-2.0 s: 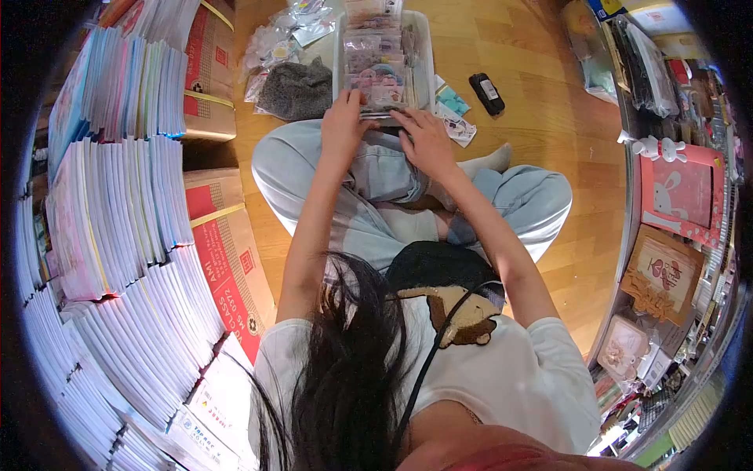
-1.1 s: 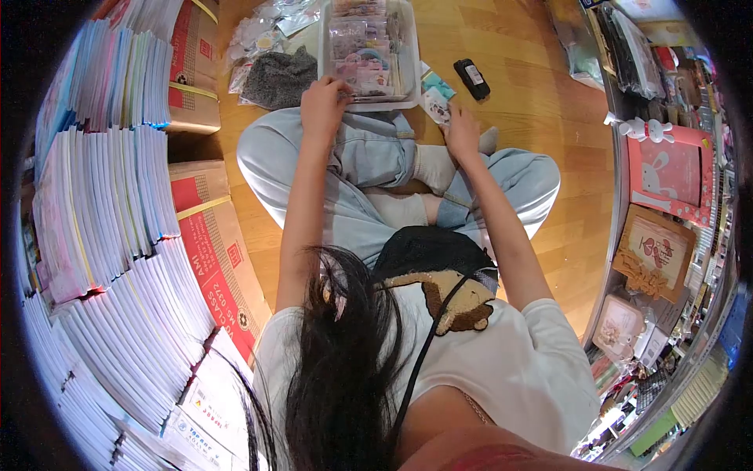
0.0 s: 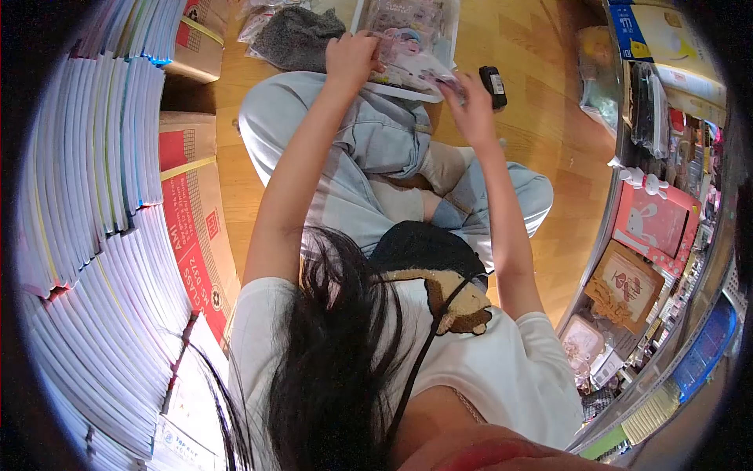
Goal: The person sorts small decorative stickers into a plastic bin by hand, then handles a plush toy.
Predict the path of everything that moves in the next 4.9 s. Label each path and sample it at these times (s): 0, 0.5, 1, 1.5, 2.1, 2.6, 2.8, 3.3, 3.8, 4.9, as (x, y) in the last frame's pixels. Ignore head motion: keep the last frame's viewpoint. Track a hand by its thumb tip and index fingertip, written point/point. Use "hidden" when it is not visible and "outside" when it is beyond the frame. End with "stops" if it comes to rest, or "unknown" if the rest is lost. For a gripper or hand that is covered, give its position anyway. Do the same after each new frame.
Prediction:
white printed card packet: (433, 73) (398, 72) (397, 62) hidden hidden hidden hidden hidden hidden hidden
teal card packet: (463, 86) (463, 86) (463, 86) (457, 84) (485, 100) (473, 92) (473, 97) (393, 50) (384, 60) hidden
left hand: (378, 66)/(370, 55) (380, 68)/(369, 56) (384, 66)/(370, 54) (382, 38)/(369, 41) (382, 35)/(374, 35) (386, 72)/(393, 41) (372, 77)/(378, 49) (370, 77)/(374, 70) (371, 77)/(374, 69) (353, 47)/(354, 57)
right hand: (443, 90)/(447, 77) (415, 91)/(414, 84) (413, 90)/(409, 85) (454, 98)/(467, 87) (498, 116)/(498, 111) (490, 98)/(483, 87) (480, 96)/(481, 81) (420, 53)/(415, 46) (393, 57)/(384, 42) (482, 126)/(472, 124)

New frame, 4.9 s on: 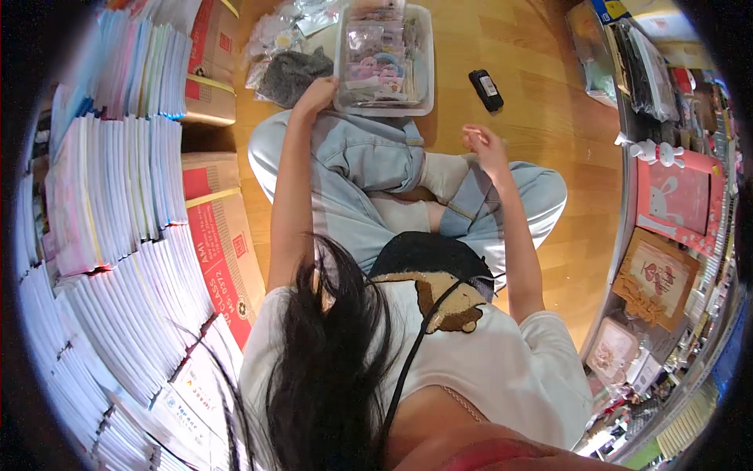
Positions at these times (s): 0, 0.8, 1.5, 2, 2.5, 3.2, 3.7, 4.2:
white plastic bin of packets: (384, 59) (426, 4) stops
gray fuzzy cloth: (291, 77) (291, 77) (428, 85) (428, 142) (418, 141) (474, 131) (509, 155) (524, 155)
clear packet with white and yellow sticker: (284, 41) (284, 41) (284, 41) (283, 41) (292, 33) (387, 62) (522, 141) hidden
left hand: (338, 79)/(343, 87) (403, 30)/(396, 29) (410, 110)/(407, 85) (300, 59)/(284, 55) (308, 50)/(299, 44) (443, 84)/(470, 85) (501, 143)/(518, 133) (502, 188)/(513, 169)
right hand: (471, 129)/(463, 129) (460, 144)/(457, 141) (458, 118)/(446, 112) (435, 133)/(437, 125) (425, 132)/(428, 124) (483, 143)/(493, 125) (498, 163)/(507, 141) (523, 164)/(520, 147)

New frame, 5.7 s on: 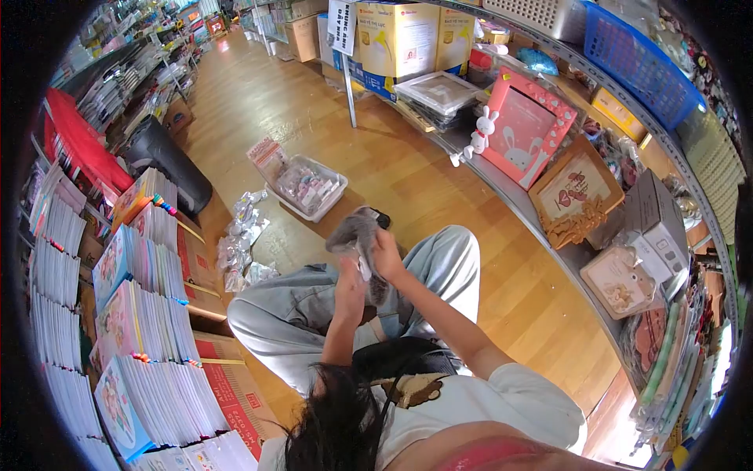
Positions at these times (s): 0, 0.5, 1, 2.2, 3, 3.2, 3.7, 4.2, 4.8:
gray fuzzy cloth: (356, 241) (352, 256) (322, 252) (355, 231) (352, 235) (345, 234) (347, 228) (331, 236) (297, 246)
clear packet with white and yellow sticker: (364, 268) (376, 233) (393, 235) hidden (368, 253) (364, 253) (354, 254) (345, 254) (347, 246)
left hand: (340, 256)/(363, 240) (378, 257)/(367, 228) (318, 256)/(307, 232) (372, 247)/(370, 225) (344, 237)/(334, 220) (370, 252)/(364, 227) (363, 251)/(354, 232) (314, 233)/(319, 240) (288, 242)/(299, 242)
right hand: (365, 239)/(364, 232) (381, 227)/(362, 230) (391, 231)/(380, 230) (378, 234)/(362, 229) (365, 241)/(350, 242) (372, 237)/(359, 232) (365, 233)/(353, 232) (338, 249)/(333, 255) (310, 260)/(314, 222)

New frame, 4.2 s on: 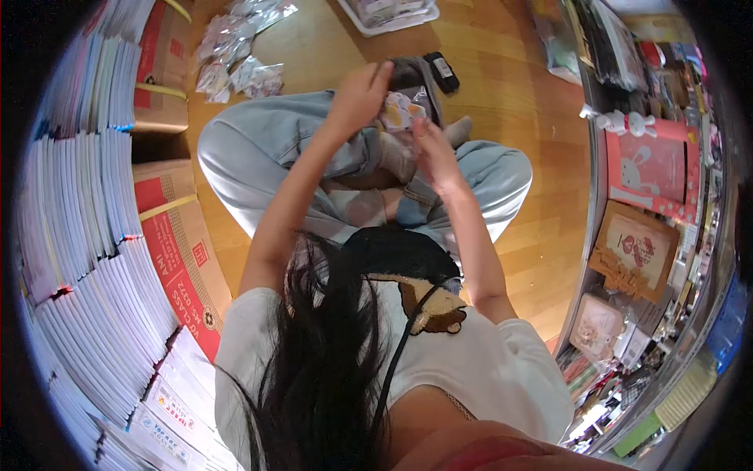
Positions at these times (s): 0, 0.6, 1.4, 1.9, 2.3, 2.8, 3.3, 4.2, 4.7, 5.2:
gray fuzzy cloth: (406, 82) (343, 68) (361, 123) (404, 122) (407, 120) (404, 120) (428, 119) (454, 98) (450, 111) (437, 110)
clear packet with white and yellow sticker: (404, 111) (394, 90) stops
small clear packet with pink item: hidden hidden hidden (286, 38) (318, 42) (293, 35) stops
clear packet with patterned sticker: hidden hidden hidden hidden (260, 72) (257, 69) (348, 67) (462, 116) hidden hidden
left hand: (387, 67)/(381, 75) (334, 60)/(345, 61) (280, 75)/(267, 76) (286, 23)/(310, 28) (339, 49)/(309, 45) (276, 66)/(248, 58) (320, 56)/(335, 55) (448, 105)/(452, 108) (430, 88)/(445, 95) (431, 83)/(444, 94)
right hand: (418, 116)/(394, 110) (353, 98)/(389, 48) (360, 142)/(364, 112) (405, 122)/(403, 120) (413, 118)/(407, 119) (410, 117)/(404, 119) (434, 113)/(440, 103) (455, 92)/(458, 92) (458, 101)/(453, 99) (441, 113)/(433, 105)

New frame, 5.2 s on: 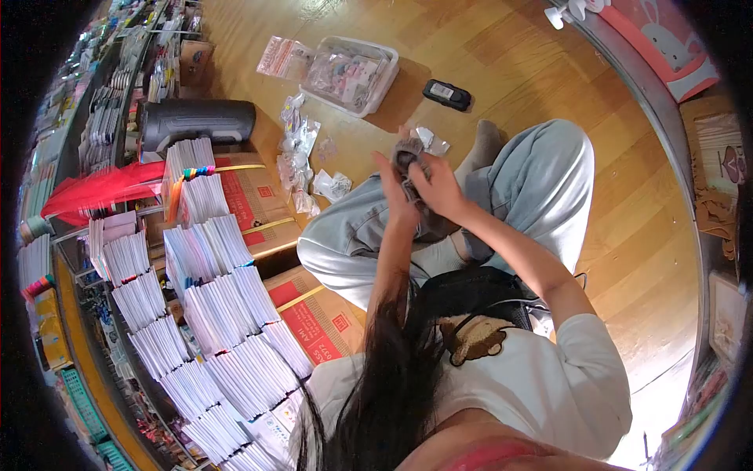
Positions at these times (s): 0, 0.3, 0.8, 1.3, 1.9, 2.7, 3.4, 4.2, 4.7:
gray fuzzy cloth: (409, 162) (425, 150) (413, 168) (414, 157) (412, 170) (399, 140) (410, 141) (435, 157) (439, 162)
left hand: (375, 155)/(413, 140) (399, 160)/(423, 148) (382, 155)/(411, 140) (382, 166)/(407, 150) (384, 155)/(393, 135) (412, 162)/(388, 132) (410, 132)/(396, 110) (436, 147)/(424, 119) (432, 144)/(427, 121)
right hand: (409, 166)/(409, 158) (418, 154)/(426, 141) (409, 175)/(412, 163) (411, 154)/(416, 149) (407, 174)/(409, 162) (424, 136)/(407, 139) (424, 146)/(413, 145) (444, 127)/(414, 134) (441, 130)/(420, 134)

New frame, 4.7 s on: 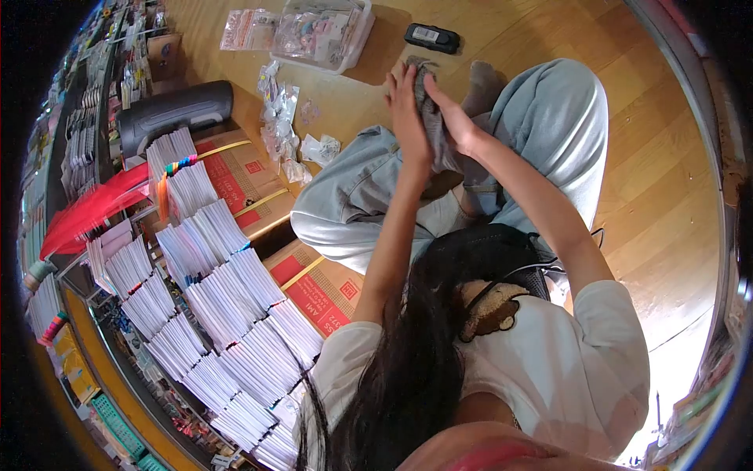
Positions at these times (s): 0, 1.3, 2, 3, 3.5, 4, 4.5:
gray fuzzy cloth: (429, 112) (323, 146) (323, 165) (372, 163) (379, 122) (403, 107) (402, 106)
white card packet with purple decorations: hidden hidden (314, 149) (353, 124) (354, 95) (386, 70) (388, 69)
left hand: (419, 93)/(410, 68) (304, 137)/(298, 128) (324, 153)/(307, 162) (371, 137)/(367, 133) (384, 124)/(373, 104) (412, 112)/(398, 87) (418, 115)/(402, 87)
right hand: (428, 77)/(404, 83) (415, 91)/(424, 71) (412, 96)/(410, 87) (363, 167)/(353, 116) (402, 95)/(374, 99) (427, 79)/(390, 87) (433, 72)/(393, 85)

